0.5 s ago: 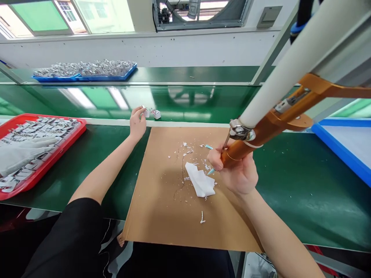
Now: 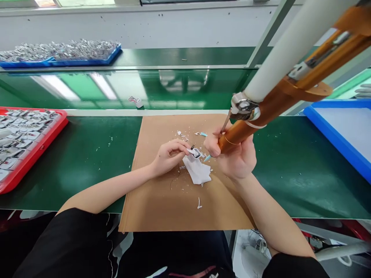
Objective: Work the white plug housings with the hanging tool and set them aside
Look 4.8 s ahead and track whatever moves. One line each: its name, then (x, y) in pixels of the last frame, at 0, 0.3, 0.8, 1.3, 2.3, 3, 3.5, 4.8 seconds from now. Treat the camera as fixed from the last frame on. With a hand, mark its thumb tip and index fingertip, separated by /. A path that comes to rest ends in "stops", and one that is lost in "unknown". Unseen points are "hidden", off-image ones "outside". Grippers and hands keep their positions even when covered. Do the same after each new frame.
orange hanging glue dispenser: (268, 110) (262, 120) (247, 129) (235, 136) (236, 138) (238, 137) (237, 138) (242, 136)
white plug housing: (195, 153) (194, 152) (189, 158) (187, 164) stops
left hand: (186, 151)/(188, 155) (187, 155)/(191, 149) (195, 164)/(198, 156) (198, 170)/(199, 162) (199, 170)/(194, 164) (196, 170)/(198, 158) (196, 169)/(200, 153) (195, 167)/(202, 155)
right hand: (251, 130)/(217, 133) (253, 131)/(215, 136) (252, 130)/(213, 136) (245, 133)/(208, 141) (240, 135)/(218, 145) (264, 135)/(214, 145) (260, 135)/(216, 147) (260, 135)/(216, 143)

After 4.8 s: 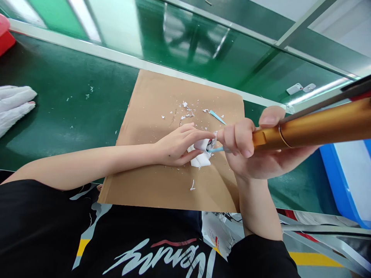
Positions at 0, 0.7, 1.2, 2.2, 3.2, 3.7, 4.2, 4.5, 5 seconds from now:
orange hanging glue dispenser: (319, 127) (335, 117) outside (360, 87) (309, 93) (308, 90) (330, 87) (333, 93) (336, 117)
white plug housing: (203, 144) hidden (183, 44) outside stops
white plug housing: (298, 89) (298, 89) (298, 89) (298, 89) hidden hidden hidden (264, 143) (208, 136)
left hand: (202, 150)/(215, 138) (194, 118)/(196, 106) (171, 64)/(167, 44) (191, 83)/(193, 85) unknown
right hand: (359, 132)/(259, 128) (351, 124)/(265, 124) (338, 119)/(269, 119) (323, 104)/(273, 107) (320, 116)/(253, 118) (313, 115)/(253, 118) (325, 113)/(254, 117) (327, 117)/(256, 118) (342, 121)/(259, 116)

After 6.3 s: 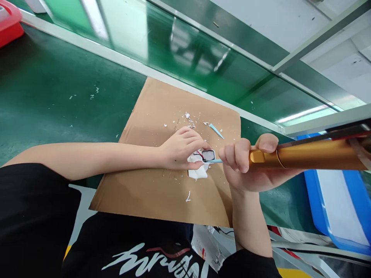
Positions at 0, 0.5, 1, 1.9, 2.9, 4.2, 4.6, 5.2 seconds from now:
orange hanging glue dispenser: (316, 154) (317, 155) (317, 155) (314, 155) (317, 155) (300, 120) (307, 117) (312, 115)
white plug housing: (206, 155) (206, 156) (206, 156) (207, 156) (206, 156) (304, 133) hidden hidden
left hand: (202, 159)/(208, 150) (202, 159)/(207, 150) (200, 160)/(207, 152) (200, 159)/(214, 145) (197, 158)/(218, 142) (200, 106)/(202, 96) unknown
right hand: (315, 156)/(266, 156) (317, 157)/(269, 157) (329, 162)/(265, 154) (344, 170)/(266, 159) (343, 168)/(263, 155) (294, 145)/(247, 143) (302, 144)/(250, 143) (300, 143)/(251, 144)

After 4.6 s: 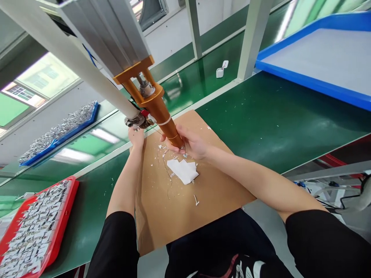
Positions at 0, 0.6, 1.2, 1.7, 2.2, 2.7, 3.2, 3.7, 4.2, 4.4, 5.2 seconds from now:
orange hanging glue dispenser: (161, 114) (162, 110) (170, 101) (170, 101) (162, 102) (149, 114) (149, 114) (156, 108) (165, 105) (165, 110) (156, 119)
white plug housing: (221, 72) (221, 72) (221, 72) (221, 72) (221, 72) (221, 72) (187, 98) (177, 130) (168, 161) (169, 160) (173, 166)
right hand: (175, 121)/(163, 142) (176, 121)/(165, 142) (181, 114)/(168, 133) (179, 114)/(168, 132) (177, 115)/(164, 136) (175, 120)/(160, 146) (174, 121)/(162, 145) (175, 121)/(163, 143) (178, 120)/(163, 143) (176, 122)/(163, 143) (165, 130)/(150, 148)

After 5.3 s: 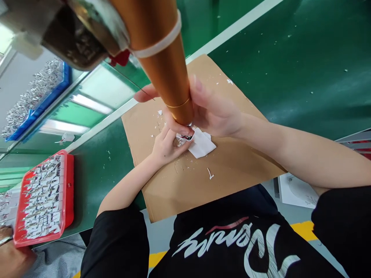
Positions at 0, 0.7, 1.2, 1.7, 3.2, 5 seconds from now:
orange hanging glue dispenser: (155, 35) (155, 46) (156, 47) (156, 47) (152, 46) outside
left hand: (191, 140)/(187, 129) (191, 140)/(182, 131) (193, 140)/(182, 130) (193, 140)/(183, 132) (185, 144)/(178, 127) unknown
right hand: (175, 70)/(146, 103) (175, 74)/(144, 109) (177, 77)/(151, 108) (176, 79)/(151, 107) (183, 84)/(160, 118) (186, 50)/(157, 70)

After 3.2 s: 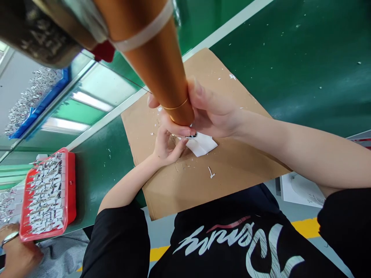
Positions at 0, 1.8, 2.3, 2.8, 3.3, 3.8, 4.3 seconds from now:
orange hanging glue dispenser: (145, 35) outside (150, 12) (164, 3) outside outside outside
white plug housing: (185, 136) hidden hidden (109, 100) stops
right hand: (181, 78)/(157, 115) (184, 41)/(154, 64) (184, 43)/(159, 88) (188, 34)/(163, 70) (192, 34)/(167, 83) (201, 34)/(173, 84) (203, 36)/(175, 84)

